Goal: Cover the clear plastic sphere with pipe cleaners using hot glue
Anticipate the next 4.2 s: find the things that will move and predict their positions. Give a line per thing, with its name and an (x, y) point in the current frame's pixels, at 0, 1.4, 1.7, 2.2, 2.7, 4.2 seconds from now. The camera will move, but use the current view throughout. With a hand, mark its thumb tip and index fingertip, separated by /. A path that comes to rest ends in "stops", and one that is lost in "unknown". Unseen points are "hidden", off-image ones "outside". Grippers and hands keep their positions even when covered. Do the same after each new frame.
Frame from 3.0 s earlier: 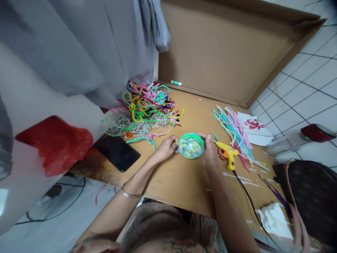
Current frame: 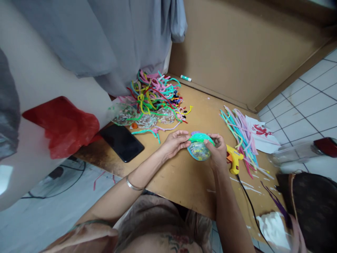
left hand: (191, 137)/(187, 134) (190, 145)/(189, 142) (195, 147)/(190, 145) (194, 150)/(193, 136) (196, 148)/(195, 135) (198, 156)/(202, 133)
right hand: (205, 141)/(211, 137) (204, 140)/(209, 137) (205, 140)/(208, 137) (207, 140)/(210, 137) (209, 138)/(207, 139) (205, 143)/(199, 137)

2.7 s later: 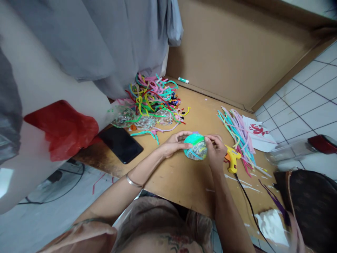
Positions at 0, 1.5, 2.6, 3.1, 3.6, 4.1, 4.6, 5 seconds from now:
clear plastic sphere with green pipe cleaners: (196, 146) (193, 143) (193, 141) (192, 140) stops
yellow hot glue gun: (232, 156) (232, 156) (232, 156) (237, 156) (230, 152) (238, 140) (220, 140) (216, 140)
left hand: (194, 148)/(193, 135) (196, 155)/(199, 133) (195, 152)/(198, 134) (194, 151)/(196, 132) (194, 150)/(193, 129) stops
right hand: (206, 138)/(204, 139) (202, 143)/(197, 137) (201, 144)/(198, 144) (216, 142)/(218, 142) (224, 151)/(237, 159) (228, 142)/(235, 146) (216, 144)/(222, 143) (213, 144)/(218, 143)

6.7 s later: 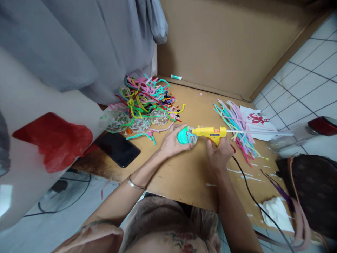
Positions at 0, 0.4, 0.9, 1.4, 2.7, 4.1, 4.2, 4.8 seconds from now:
clear plastic sphere with green pipe cleaners: (187, 136) (187, 135) (187, 136) (187, 136) (195, 140) (193, 143) stops
yellow hot glue gun: (212, 133) (213, 132) (213, 133) (214, 132) (229, 146) stops
left hand: (191, 146)/(188, 125) (191, 146)/(188, 125) (191, 146)/(188, 125) (191, 146)/(188, 125) (197, 152)/(198, 130) (190, 156)/(203, 138) stops
right hand: (210, 138)/(214, 137) (210, 139)/(214, 138) (211, 139)/(214, 137) (210, 139)/(215, 137) (231, 152)/(232, 151) (203, 134)/(195, 130) (203, 135)/(196, 130) (204, 138)/(196, 133)

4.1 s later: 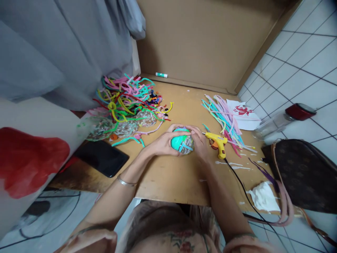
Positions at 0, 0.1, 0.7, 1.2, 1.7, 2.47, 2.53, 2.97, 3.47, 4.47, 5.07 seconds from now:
left hand: (181, 155)/(192, 135) (181, 155)/(192, 136) (180, 154)/(192, 135) (181, 154)/(191, 134) (180, 154)/(189, 134) (179, 153)/(191, 135) (179, 153)/(191, 136) (178, 152)/(191, 135) (178, 153)/(191, 133) (177, 150)/(182, 125) (175, 138)/(180, 126)
right hand: (192, 132)/(184, 128) (192, 132)/(185, 128) (193, 135)/(185, 131) (191, 136)/(184, 132) (186, 134)/(185, 130) (184, 136)/(186, 131) stops

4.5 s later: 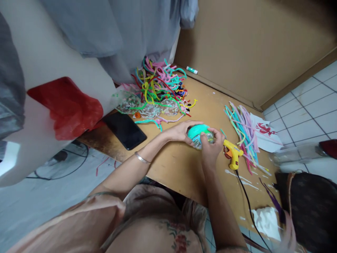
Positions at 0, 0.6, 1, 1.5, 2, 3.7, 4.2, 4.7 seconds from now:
left hand: (194, 146)/(204, 125) (196, 134)/(203, 125) (197, 136)/(202, 125) (195, 137)/(202, 125) (199, 135)/(202, 125) (195, 136)/(198, 127) (196, 135)/(193, 128) (198, 133)/(194, 130)
right hand: (204, 133)/(208, 131) (202, 133)/(206, 131) (201, 133)/(205, 131) (200, 133)/(205, 131) (200, 134)/(205, 132) (213, 137)/(213, 135) (214, 138)/(217, 138) (216, 139)/(219, 139)

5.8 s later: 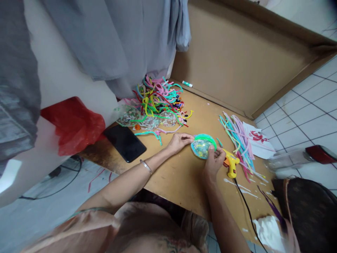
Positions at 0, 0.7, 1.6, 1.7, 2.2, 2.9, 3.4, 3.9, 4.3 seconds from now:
left hand: (196, 141)/(194, 140) (195, 140)/(196, 141) (191, 153)/(195, 143) (192, 154)/(195, 143) (192, 154)/(194, 142) (193, 144)/(193, 148) (195, 144)/(193, 147) (197, 144)/(190, 138) (197, 141)/(194, 135)
right hand: (213, 146)/(216, 148) (212, 146)/(216, 148) (210, 148)/(214, 147) (210, 148)/(214, 147) (205, 149)/(213, 147) (210, 148)/(214, 150) stops

